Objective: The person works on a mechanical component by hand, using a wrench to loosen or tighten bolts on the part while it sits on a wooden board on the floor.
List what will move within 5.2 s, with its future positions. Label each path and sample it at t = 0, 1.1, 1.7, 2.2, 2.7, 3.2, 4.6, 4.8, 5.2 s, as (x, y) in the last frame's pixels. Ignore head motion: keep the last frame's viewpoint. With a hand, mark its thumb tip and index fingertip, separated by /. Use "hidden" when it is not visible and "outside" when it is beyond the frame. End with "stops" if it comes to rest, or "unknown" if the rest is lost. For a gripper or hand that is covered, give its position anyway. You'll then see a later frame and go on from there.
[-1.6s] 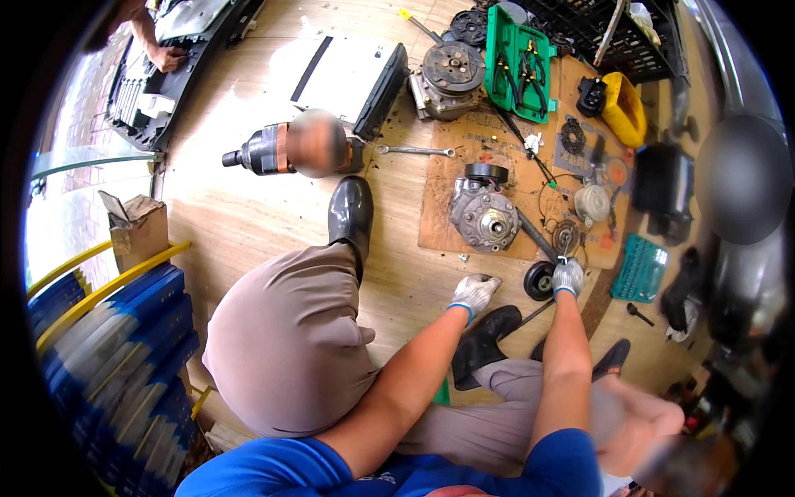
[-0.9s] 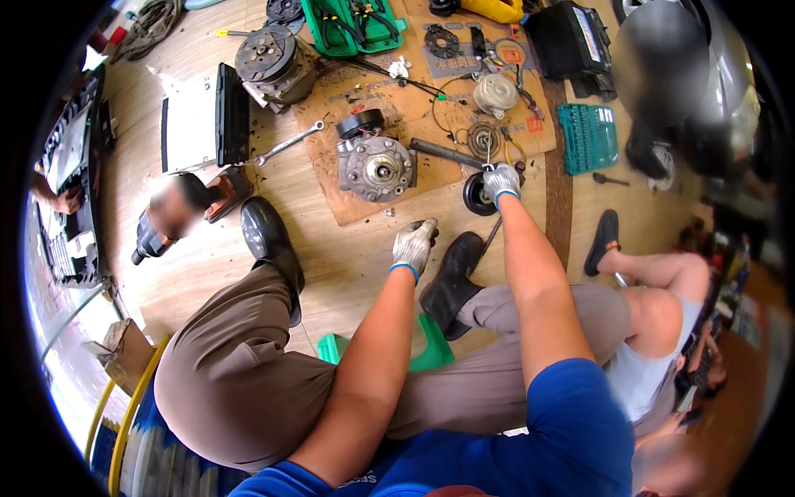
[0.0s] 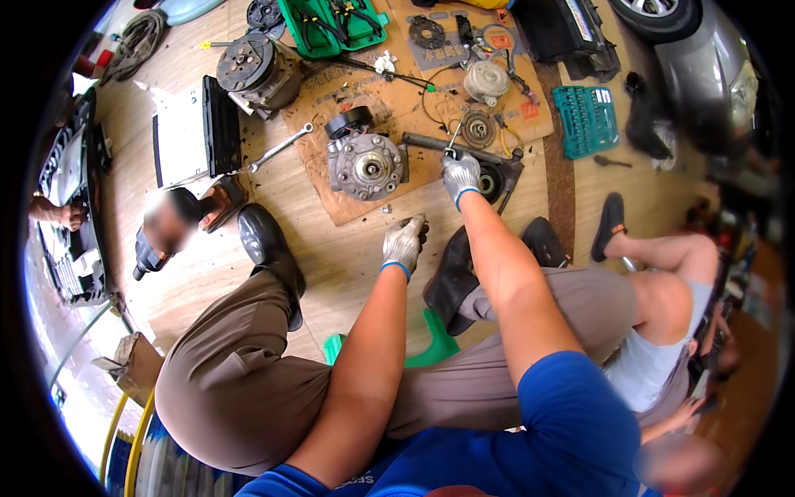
small silver socket wrench: hidden hidden hidden (478, 127) (444, 127) (431, 115) (405, 136) (407, 143) (403, 148)
left hand: (421, 216)/(423, 221) (423, 216)/(424, 222) (430, 214)/(431, 220) (439, 219)/(439, 226) (351, 172)/(349, 170) unknown
right hand: (444, 158)/(447, 160) (448, 160)/(455, 169) (458, 160)/(463, 167) (475, 132)/(481, 135) (454, 138)/(460, 128) (459, 114)/(459, 117) (415, 135)/(409, 128) (417, 141)/(413, 132) (408, 150)/(403, 139)

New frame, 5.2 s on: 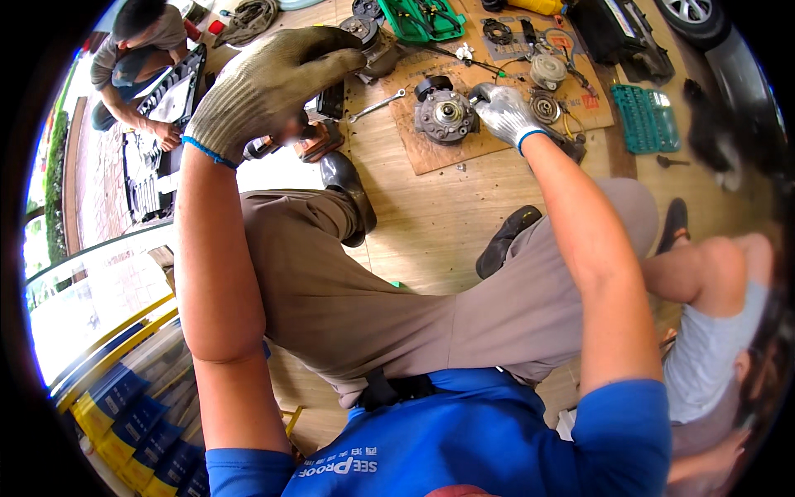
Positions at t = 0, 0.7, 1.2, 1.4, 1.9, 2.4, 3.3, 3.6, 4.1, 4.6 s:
left hand: (355, 78)/(351, 47) (378, 58)/(367, 47) (379, 55)/(367, 46) (374, 56)/(365, 45) (372, 50)/(348, 58) (385, 52)/(372, 47) (388, 44)/(359, 48) (383, 32)/(352, 43) (364, 34)/(340, 44) (378, 30)/(356, 37)
right hand: (476, 100)/(474, 96) (482, 97)/(473, 93) (482, 99)/(478, 96) (485, 100)/(481, 96) (488, 98)/(485, 95) (479, 98)/(470, 90) (463, 87)/(471, 88) (484, 77)/(472, 87) (480, 94)/(475, 83) (472, 91)/(469, 90)

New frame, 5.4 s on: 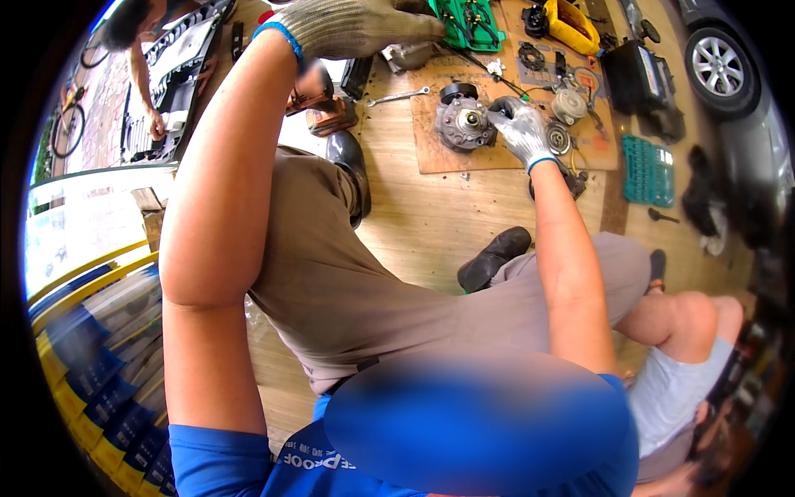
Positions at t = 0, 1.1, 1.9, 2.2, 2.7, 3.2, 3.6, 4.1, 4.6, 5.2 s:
left hand: (447, 23)/(426, 23) (452, 25)/(435, 25) (444, 24)/(420, 27) (440, 25)/(411, 28) (448, 25)/(424, 28) (449, 23)/(429, 20) (404, 28)/(415, 18) (408, 25)/(418, 25) (383, 16)/(383, 13) (409, 30)/(400, 27)
right hand: (492, 112)/(494, 106) (498, 102)/(493, 100) (498, 112)/(499, 97) (486, 115)/(486, 108) (501, 105)/(495, 104) (500, 113)/(496, 104) (486, 113)/(484, 104) (478, 104)/(481, 101) (471, 112)/(474, 104) (480, 97)/(478, 93)

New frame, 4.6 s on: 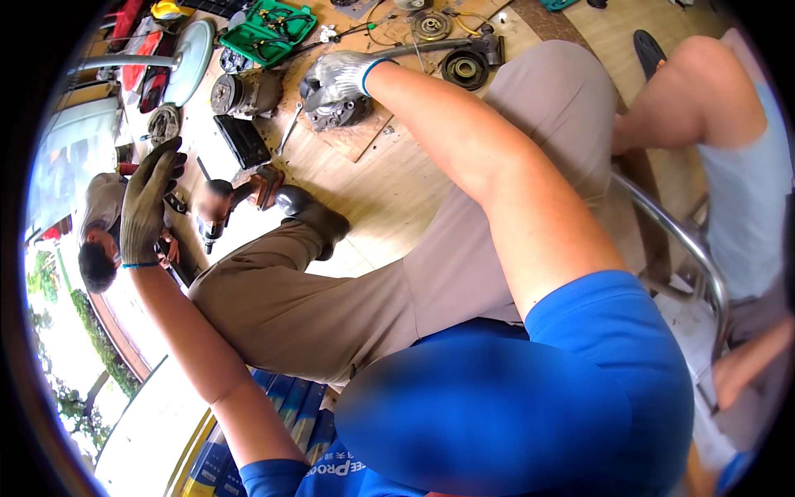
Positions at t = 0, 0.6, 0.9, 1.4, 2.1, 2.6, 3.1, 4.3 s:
small silver socket wrench: hidden hidden hidden (332, 76) (354, 63) hidden hidden hidden
right hand: (314, 96)/(318, 85) (306, 81)/(310, 75) (319, 90)/(327, 75) (325, 70)/(329, 67) (342, 57)/(350, 53) (355, 74)/(369, 72) (353, 76)/(359, 77) (352, 67)/(353, 68)

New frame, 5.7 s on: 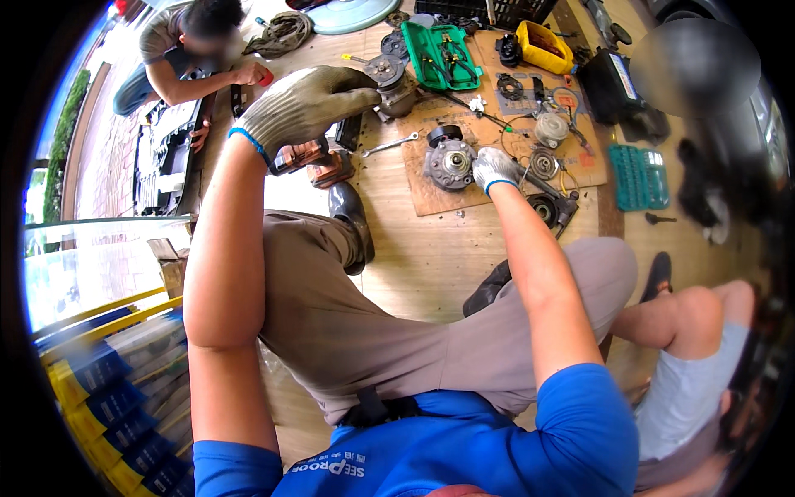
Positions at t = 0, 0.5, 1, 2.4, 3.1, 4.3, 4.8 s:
small silver socket wrench: hidden hidden hidden (491, 153) (528, 161) (519, 181) (519, 181)
left hand: (372, 97)/(364, 92) (369, 95)/(361, 92) (370, 93)/(364, 87) (389, 85)/(380, 76) (395, 88)/(389, 79) (411, 96)/(399, 88) (406, 90)/(400, 90)
right hand: (482, 161)/(483, 160) (481, 159)/(481, 158) (481, 158)/(481, 159) (505, 155)/(504, 156) (527, 169)/(530, 171) (534, 192)/(533, 194) (530, 187)/(536, 194)

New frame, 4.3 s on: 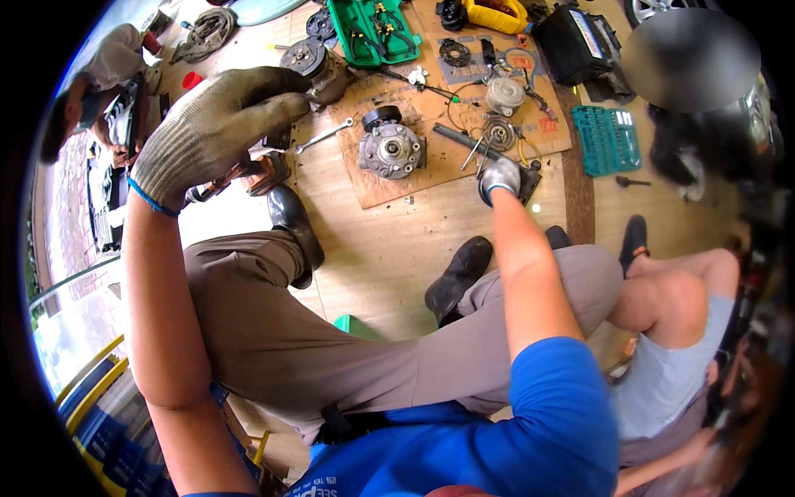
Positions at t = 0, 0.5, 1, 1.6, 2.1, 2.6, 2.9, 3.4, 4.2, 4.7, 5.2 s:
long steel bolt: hidden hidden hidden hidden hidden hidden hidden (426, 127) (407, 125) (412, 125) (413, 122)
left hand: (301, 104)/(297, 90) (295, 97)/(297, 92) (296, 100)/(297, 86) (295, 108)/(293, 87) (301, 102)/(298, 85) (301, 99)/(302, 89) (291, 94)/(291, 85) (289, 98)/(281, 86) (241, 107)/(242, 107) (257, 99)/(256, 97) (294, 96)/(275, 92)
right hand: (492, 165)/(491, 167) (487, 160)/(495, 166) (476, 156)/(483, 161) (470, 155)/(479, 162) (468, 151)/(473, 157) (470, 155)/(478, 161) (481, 158)/(487, 161) (425, 103)/(438, 101) (409, 109)/(413, 106) (405, 109)/(409, 112) (414, 92)/(406, 96)

